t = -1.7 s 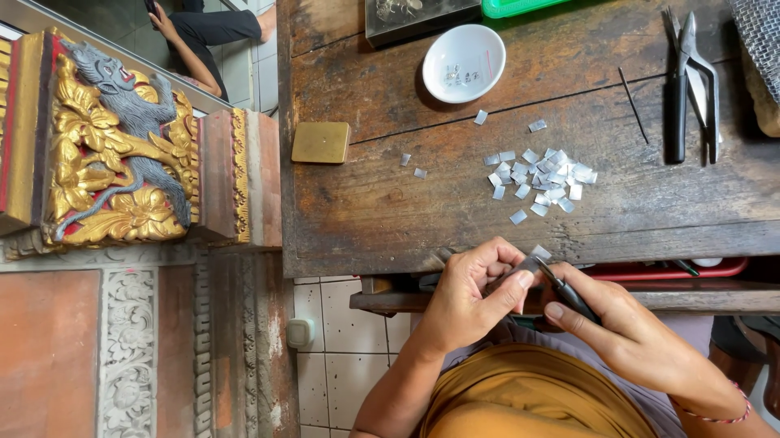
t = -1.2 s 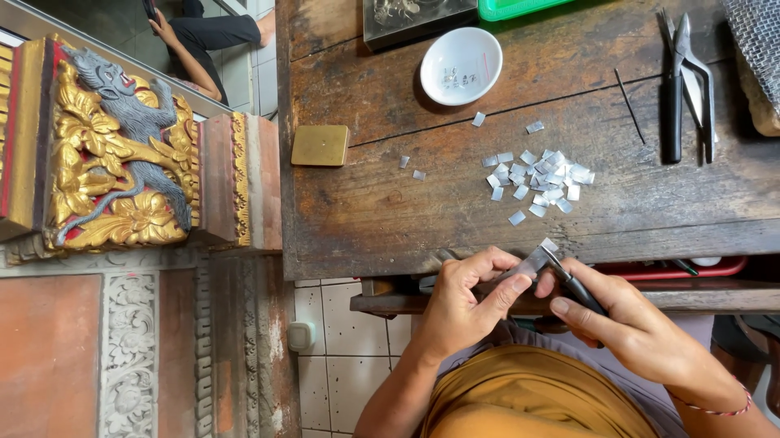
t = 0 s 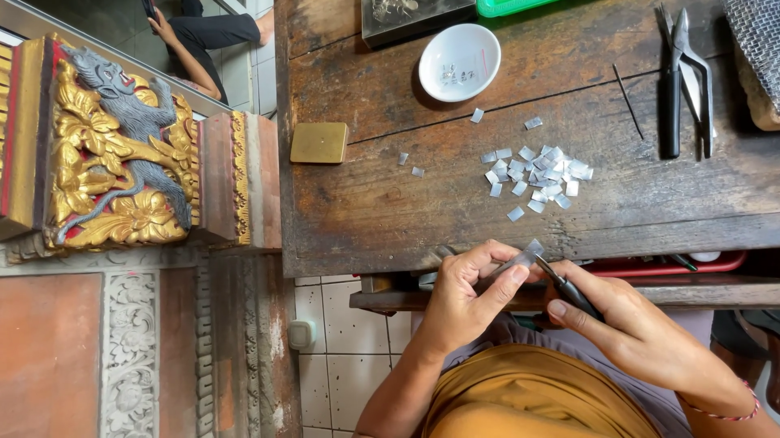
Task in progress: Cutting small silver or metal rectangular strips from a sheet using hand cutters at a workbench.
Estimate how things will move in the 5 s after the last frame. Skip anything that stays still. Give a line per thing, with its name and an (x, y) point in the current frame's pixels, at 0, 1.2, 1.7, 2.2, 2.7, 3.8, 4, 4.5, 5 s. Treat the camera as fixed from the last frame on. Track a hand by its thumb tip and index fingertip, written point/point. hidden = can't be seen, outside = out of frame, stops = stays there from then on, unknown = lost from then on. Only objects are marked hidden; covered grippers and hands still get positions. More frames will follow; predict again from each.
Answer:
long silver metal strip: (512, 265) (515, 265) (464, 233) (419, 270) (542, 297) (558, 286) (562, 258) (422, 306) (482, 259)
black-handled hand cutters: (569, 292) (567, 285) (563, 266) (593, 222) (696, 238) (705, 229) (695, 223) (693, 235) (568, 291)
left hand: (522, 274)/(528, 266) (521, 276)/(529, 270) (474, 248)/(482, 236) (376, 189)/(394, 194) (533, 180)/(532, 196) (535, 168)/(536, 191) (558, 130)/(551, 153) (398, 233)/(425, 248) (469, 267)/(477, 270)
right hand: (554, 309)/(538, 289) (554, 307)/(540, 288) (545, 283)/(523, 268) (560, 239)/(541, 223) (650, 240)/(653, 226) (653, 233)/(655, 218) (649, 225)/(652, 210) (642, 238)/(651, 224) (546, 321)/(534, 287)

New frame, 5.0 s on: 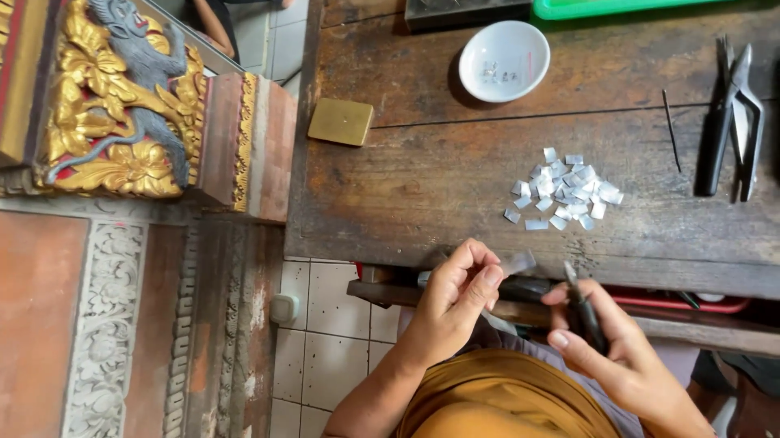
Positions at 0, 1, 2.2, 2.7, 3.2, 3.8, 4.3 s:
long silver metal strip: (509, 268) (519, 292) (530, 300) (562, 265) (556, 263) (548, 275) (551, 289)
black-handled hand cutters: (584, 310) (564, 327) (585, 327) (604, 286) (594, 306) (591, 310) (592, 320)
left hand: (496, 274)/(502, 277) (519, 301)/(524, 295) (536, 309)/(544, 303) (560, 277)/(568, 270) (560, 277)/(557, 273) (549, 287)/(551, 283) (553, 302)/(549, 303)
right hand: (556, 336)/(548, 300) (547, 343)/(534, 313) (573, 352)/(561, 300) (585, 310)/(567, 295) (578, 327)/(565, 295) (574, 328)/(560, 298) (583, 347)/(577, 296)

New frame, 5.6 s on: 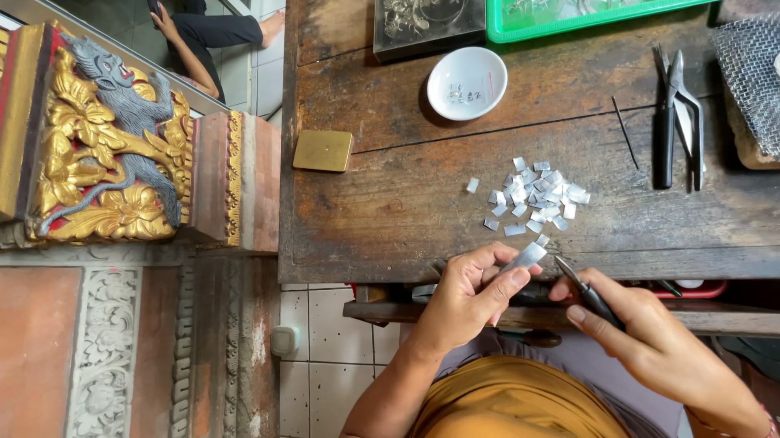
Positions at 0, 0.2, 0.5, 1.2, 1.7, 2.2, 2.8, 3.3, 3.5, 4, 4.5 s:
long silver metal strip: (522, 260) (522, 266) (522, 277) (521, 285) (523, 291) (517, 258) (517, 272) (518, 278) (521, 280) (520, 273) (484, 235)
black-handled hand cutters: (590, 296) (577, 306) (574, 309) (578, 314) (577, 318) (577, 287) (567, 303) (573, 311) (574, 311) (576, 299) (580, 265)
left hand: (524, 279)/(535, 274) (523, 283)/(530, 281) (528, 290)/(532, 290) (531, 299)/(538, 299) (531, 304)/(539, 303) (527, 273)/(534, 270) (529, 281)/(527, 285) (528, 291)/(532, 293) (531, 294)/(532, 298) (531, 283)/(537, 288) (493, 243)/(505, 241)
right hand: (575, 315)/(554, 300) (563, 324)/(543, 301) (556, 326)/(538, 301) (569, 343)/(558, 291) (572, 346)/(564, 295) (562, 306)/(548, 300) (552, 321)/(538, 302) (563, 334)/(551, 293) (564, 336)/(555, 288) (566, 322)/(556, 283) (574, 292)/(557, 268)

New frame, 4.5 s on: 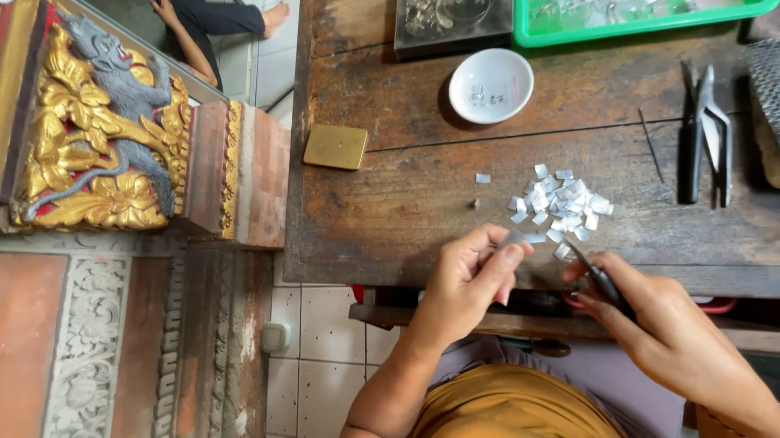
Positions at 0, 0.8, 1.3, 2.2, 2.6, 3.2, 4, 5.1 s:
long silver metal strip: (507, 243) (393, 250) (428, 265) (526, 296) (526, 296) (525, 297) (530, 279) (527, 286)
black-handled hand cutters: (601, 279) (468, 197) (589, 232) (577, 327) (574, 325) (571, 327) (578, 300) (571, 317)
left hand: (517, 252)/(529, 251) (391, 261)/(411, 236) (434, 284)/(450, 274) (531, 309)/(542, 303) (532, 310)/(538, 302) (535, 310)/(543, 307) (540, 293)/(547, 296) (543, 293)/(541, 297)
right hand: (593, 306)/(576, 280) (459, 222)/(445, 196) (552, 257)/(548, 225) (562, 348)/(542, 311) (559, 347)/(548, 307) (556, 346)/(537, 319) (563, 319)/(547, 311) (556, 337)/(552, 315)

